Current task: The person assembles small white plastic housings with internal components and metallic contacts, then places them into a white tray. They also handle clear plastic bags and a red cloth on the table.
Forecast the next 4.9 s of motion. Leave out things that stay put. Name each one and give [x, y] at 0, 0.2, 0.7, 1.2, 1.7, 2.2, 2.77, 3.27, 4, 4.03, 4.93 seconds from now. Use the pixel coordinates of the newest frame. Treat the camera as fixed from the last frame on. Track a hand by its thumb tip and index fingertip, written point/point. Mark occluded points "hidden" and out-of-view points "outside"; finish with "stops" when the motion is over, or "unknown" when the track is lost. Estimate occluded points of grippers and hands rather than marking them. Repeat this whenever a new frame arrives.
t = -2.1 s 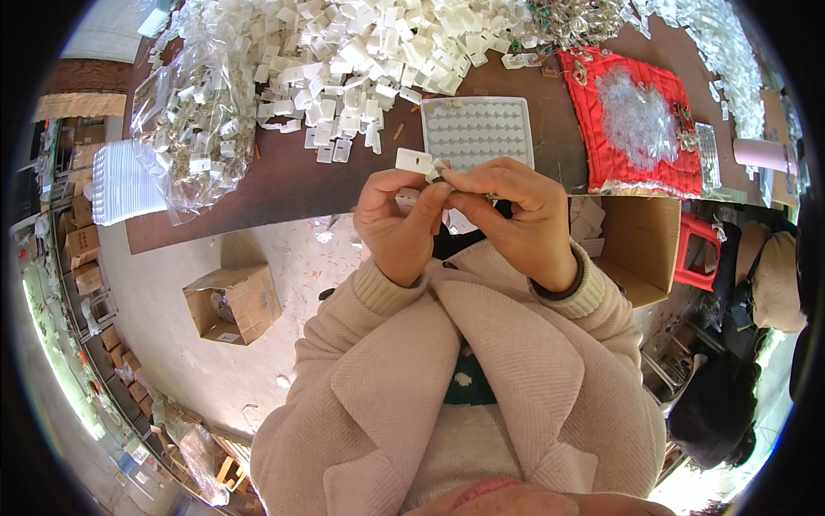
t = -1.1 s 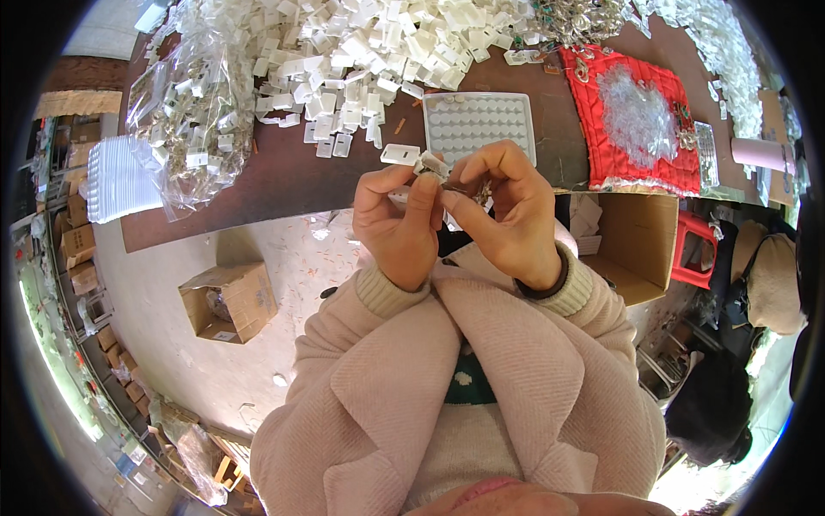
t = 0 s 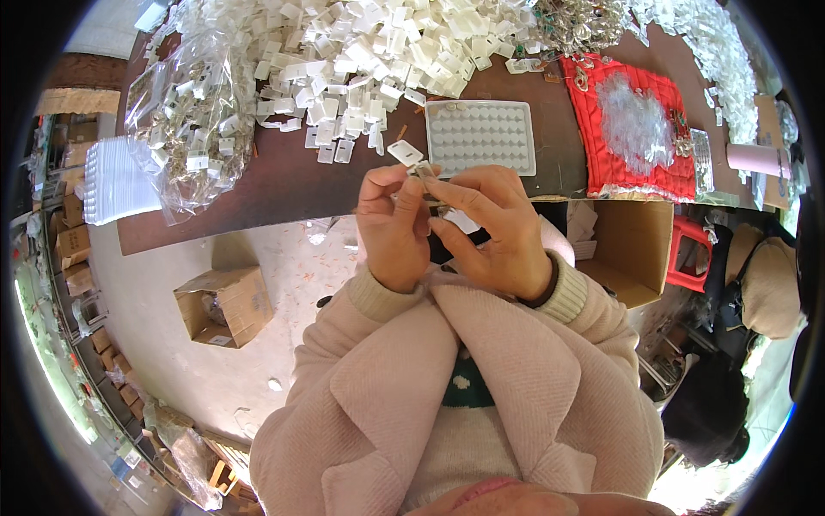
white plastic LED housing with metal clasp: [415, 164] [403, 160] [409, 158] [410, 154] [415, 159] [418, 162] [415, 161] [409, 159] [433, 178] [438, 178] [440, 188]
left hand: [409, 179]/[403, 171] [396, 172]/[392, 162] [398, 171]/[398, 160] [401, 168]/[396, 157] [417, 181]/[404, 167] [412, 178]/[408, 167] [403, 172]/[403, 166] [397, 169]/[397, 163] [418, 183]/[419, 181] [421, 186]/[422, 183] [417, 187]/[431, 181]
right hand: [449, 212]/[443, 182] [477, 137]/[466, 120] [466, 111]/[456, 106] [466, 125]/[451, 114] [451, 194]/[441, 176] [450, 187]/[435, 162] [451, 150]/[434, 130] [435, 140]/[428, 127] [464, 185]/[457, 161] [474, 175]/[467, 152] [459, 205]/[451, 191]

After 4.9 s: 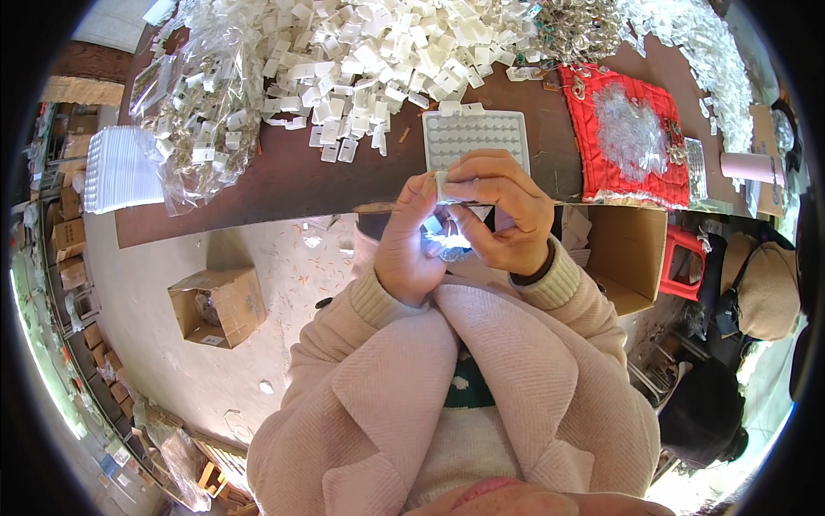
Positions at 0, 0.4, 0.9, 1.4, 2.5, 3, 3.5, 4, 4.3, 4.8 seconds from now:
white plastic LED housing with metal clasp: [441, 188] [440, 185] [467, 194] [483, 202] [482, 205] [480, 209] [475, 214] [313, 150] hidden hidden
white dimpled plastic tray: [476, 142] [476, 142] [476, 142] [476, 142] [476, 142] [476, 142] [476, 142] [477, 144] [481, 167] [636, 251]
left hand: [418, 187]/[432, 182] [413, 185]/[434, 185] [452, 189]/[465, 190] [471, 197]/[476, 190] [467, 201]/[466, 189] [467, 208]/[465, 194] [465, 213]/[463, 200] [298, 155]/[288, 131] [182, 101]/[162, 83] [300, 189]/[285, 183]
right hand: [459, 205]/[453, 190] [459, 205]/[454, 195] [483, 225]/[483, 202] [602, 159]/[604, 151] [510, 224]/[508, 199] [503, 214]/[506, 205] [496, 211]/[495, 206] [494, 202]/[493, 170] [493, 207]/[500, 199] [621, 264]/[638, 262]

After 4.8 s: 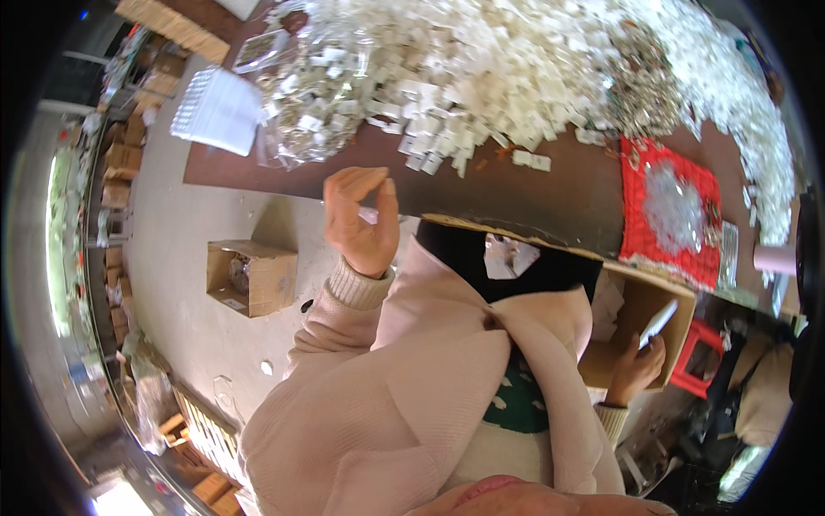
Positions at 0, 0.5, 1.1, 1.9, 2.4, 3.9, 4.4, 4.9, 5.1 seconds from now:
clear plastic bag of assembled parts: [313, 103] [313, 103] [308, 94] [309, 97] [272, 94] [266, 91] [271, 134] [257, 148] [252, 145]
open empty white plastic housing: [531, 160] [526, 159] [440, 4] hidden hidden hidden hidden hidden hidden
left hand: [387, 180]/[379, 170] [300, 192]/[274, 181] [282, 158]/[298, 159] [279, 124]/[277, 126] [206, 136]/[210, 150] [184, 67]/[188, 61] [191, 132]/[189, 126] [176, 148]/[175, 139] [141, 160]/[147, 137]
right hand: [641, 333]/[657, 334] [531, 175]/[537, 160] [438, 14]/[442, 3] [340, 40]/[342, 32] outside [313, 18]/[314, 6] outside/[303, 1] [336, 36]/[344, 33] [332, 11]/[336, 15]

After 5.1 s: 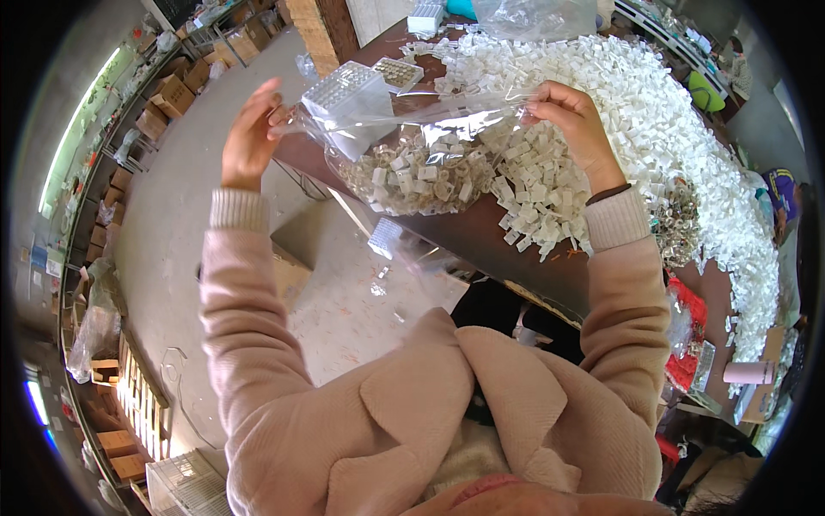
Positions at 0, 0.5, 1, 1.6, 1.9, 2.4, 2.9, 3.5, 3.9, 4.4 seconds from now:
clear plastic bag of assembled parts: [415, 163] [411, 165] [432, 187] [488, 325] [477, 321] [485, 340] [469, 356] [461, 350] [486, 357] [477, 328]
left hand: [273, 102]/[281, 85] [354, 154]/[351, 150] [311, 150]/[321, 141] [421, 286]/[416, 285] [428, 296]/[426, 291] [441, 324]/[444, 320] [420, 308]/[419, 326] [420, 351]/[414, 343] [452, 355]/[472, 324] [426, 328]/[448, 305]
right hand: [529, 103]/[528, 107] [476, 160]/[484, 117] [510, 149]/[502, 147] [543, 335]/[536, 328] [520, 337]/[513, 331] [534, 361]/[532, 361] [531, 351]/[520, 362] [522, 347]/[510, 357] [533, 365]/[528, 366] [468, 384]/[494, 357]

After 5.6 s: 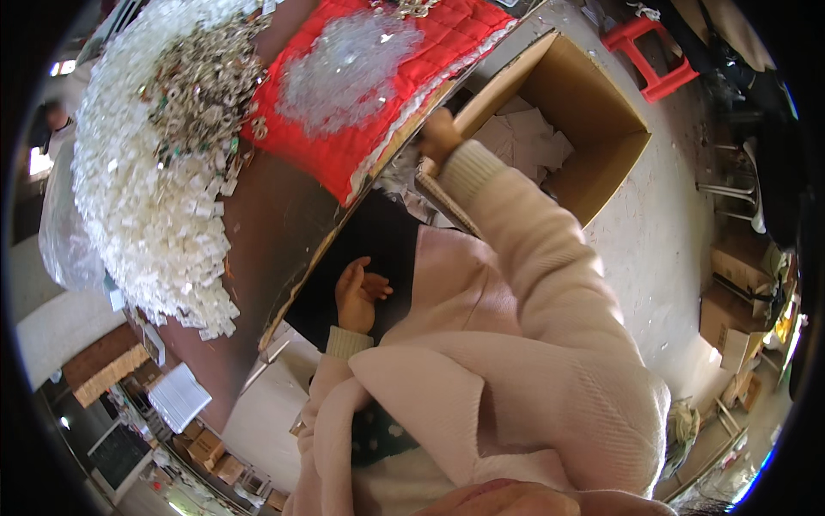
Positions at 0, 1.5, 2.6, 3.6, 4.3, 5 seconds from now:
left hand: [354, 265]/[366, 259] [342, 279]/[356, 276] [245, 364]/[244, 358] [312, 344]/[313, 338] [200, 383]/[194, 420] [210, 384]/[194, 413]
right hand: [407, 122]/[406, 114] [351, 135]/[354, 128] [402, 232]/[392, 215] [333, 360]/[324, 351] [338, 345]/[329, 338] [333, 344]/[327, 336]

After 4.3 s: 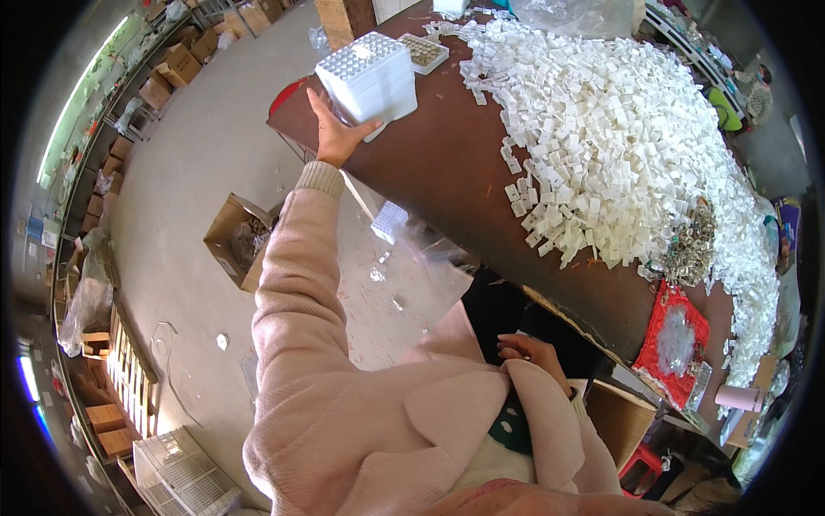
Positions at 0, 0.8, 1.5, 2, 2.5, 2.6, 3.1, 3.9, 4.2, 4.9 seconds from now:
stack of white battery trays: [367, 84] [366, 94] [376, 114] [372, 117] [369, 123] [376, 124] stops
clear plastic tray cover: [360, 57] [353, 72] [367, 90] [370, 91] [373, 97] [377, 93] [382, 92] [370, 100] [360, 91] [355, 94]
left hand: [378, 122]/[308, 90] [372, 135]/[317, 93] [388, 159]/[323, 111] [346, 104]/[346, 86] [355, 103]/[375, 74] [356, 100]/[379, 75] [381, 90]/[374, 81] [375, 81]/[363, 97] [363, 77]/[357, 99] [340, 82]/[355, 106]
right hand: [505, 351]/[502, 337] [504, 346]/[502, 333] [500, 304]/[494, 285] [399, 84]/[400, 77] [391, 83]/[389, 77] [396, 75]/[393, 66] [398, 69]/[394, 61] [363, 71]/[370, 75] [357, 74]/[370, 77] [352, 71]/[367, 80]

